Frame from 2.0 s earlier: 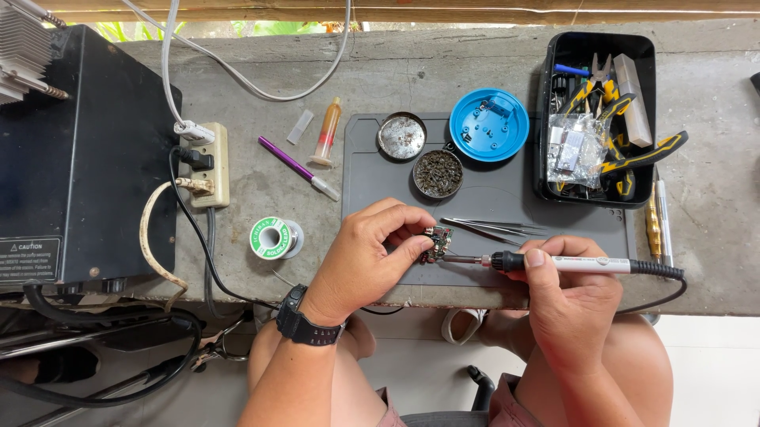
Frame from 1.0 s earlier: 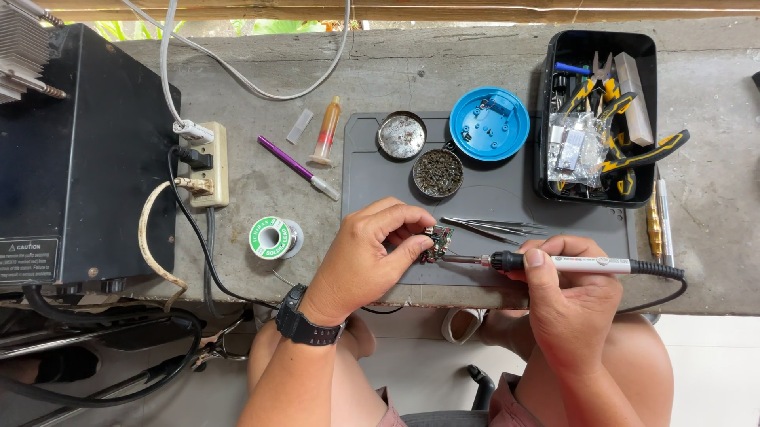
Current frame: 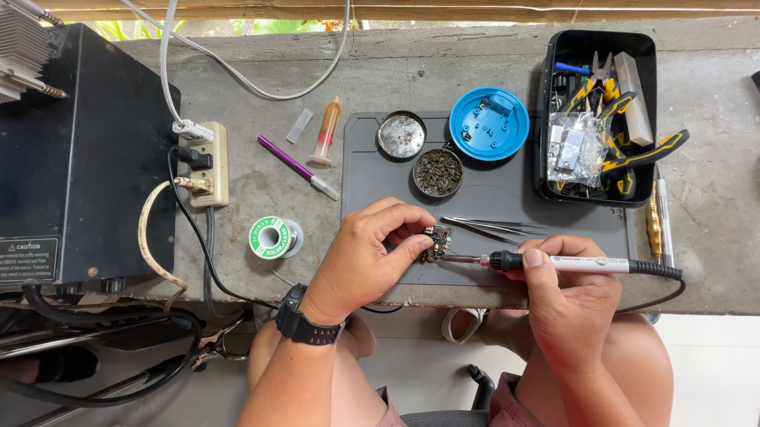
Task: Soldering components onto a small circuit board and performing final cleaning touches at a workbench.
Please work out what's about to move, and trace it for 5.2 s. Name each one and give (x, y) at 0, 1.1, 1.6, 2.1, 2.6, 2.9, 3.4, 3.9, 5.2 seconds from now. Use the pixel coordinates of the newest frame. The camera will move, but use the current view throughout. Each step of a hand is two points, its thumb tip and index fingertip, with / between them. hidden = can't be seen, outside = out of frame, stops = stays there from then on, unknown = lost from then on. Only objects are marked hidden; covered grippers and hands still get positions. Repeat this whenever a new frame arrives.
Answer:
small green circuit board: (437, 243) (413, 223) (344, 280) (254, 352) (206, 337) (213, 327) (217, 329) (227, 322) (222, 332)
white and black soldering iron: (549, 263) (576, 257) (523, 276) outside outside outside outside outside outside
left hand: (426, 239)/(433, 228) (400, 222)/(400, 207) (326, 287)/(321, 260) (230, 367)/(229, 334) (184, 350)/(190, 322) (196, 339)/(200, 315) (197, 340)/(203, 316) (208, 331)/(211, 308) (205, 343)/(207, 316)
right hand: (534, 250)/(540, 257) (585, 249)/(583, 249) (532, 283)/(533, 262) outside outside outside outside outside outside

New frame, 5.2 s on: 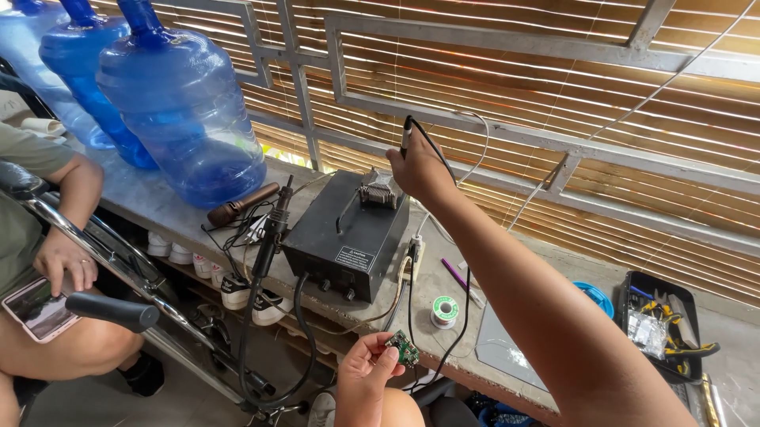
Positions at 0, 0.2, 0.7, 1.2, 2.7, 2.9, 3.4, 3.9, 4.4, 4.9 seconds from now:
small green circuit board: (403, 349) (406, 349) (409, 351) (463, 355) (507, 357) (509, 357) (507, 360) (508, 362) (503, 360) (513, 361)
left hand: (394, 349)/(395, 337) (398, 350)/(398, 336) (401, 350)/(401, 337) (453, 353)/(455, 342) (499, 355)/(497, 347) (499, 356)/(497, 347) (499, 359)/(493, 347) (501, 364)/(493, 350) (495, 363)/(486, 347) (510, 368)/(503, 347)
right hand: (390, 150)/(411, 118) (387, 163)/(414, 120) (440, 281)/(448, 238) (527, 361)/(516, 349) (552, 378)/(540, 372) (553, 380)/(542, 373) (555, 381)/(546, 374) (546, 381)/(539, 372) (605, 367)/(594, 359) (591, 367)/(584, 355)

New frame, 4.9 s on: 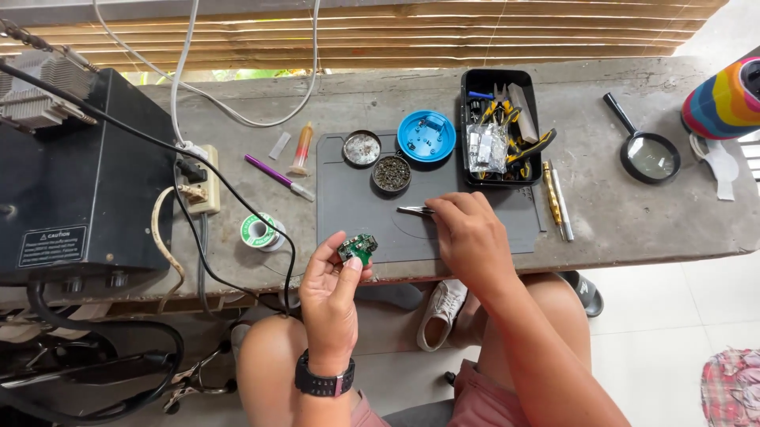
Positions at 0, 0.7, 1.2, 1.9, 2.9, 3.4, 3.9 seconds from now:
small green circuit board: (357, 248) (387, 255) (399, 262) (443, 256) stops
left hand: (354, 260)/(345, 236) (387, 268)/(374, 245) (406, 275)/(389, 253) (445, 268)/(432, 245) stops
right hand: (438, 212)/(430, 203) (469, 212)/(449, 202) (466, 216)/(447, 201) (547, 175)/(542, 164) (454, 102)/(471, 96) (458, 100)/(465, 95) (496, 39)/(498, 48)

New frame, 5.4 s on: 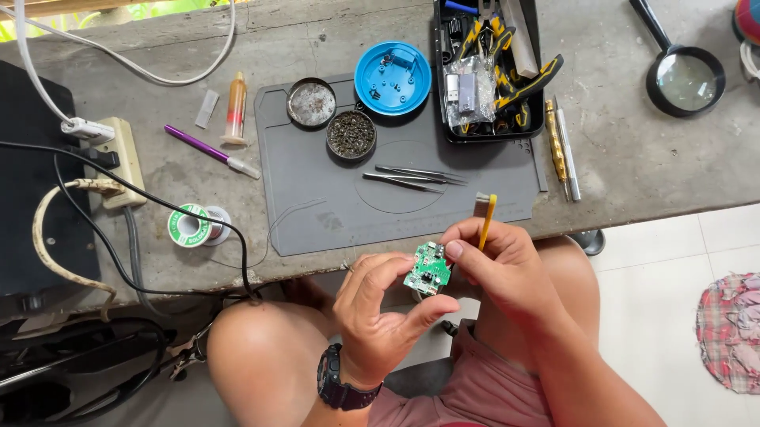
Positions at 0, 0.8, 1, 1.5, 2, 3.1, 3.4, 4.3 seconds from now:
small yellow brush: (487, 221) (472, 236) (473, 236) (472, 235) (471, 238) (477, 235) (468, 246) (465, 252)
left hand: (455, 307)/(411, 265) (456, 316)/(407, 271) (457, 316)/(409, 271) (459, 314)/(409, 271) (456, 314)/(408, 271) (444, 291)/(421, 264) stops
right hand: (450, 246)/(444, 252) (442, 252)/(436, 264) (440, 252)/(436, 265) (442, 252)/(438, 265) (440, 253)/(437, 268) (449, 246)/(445, 258) stops

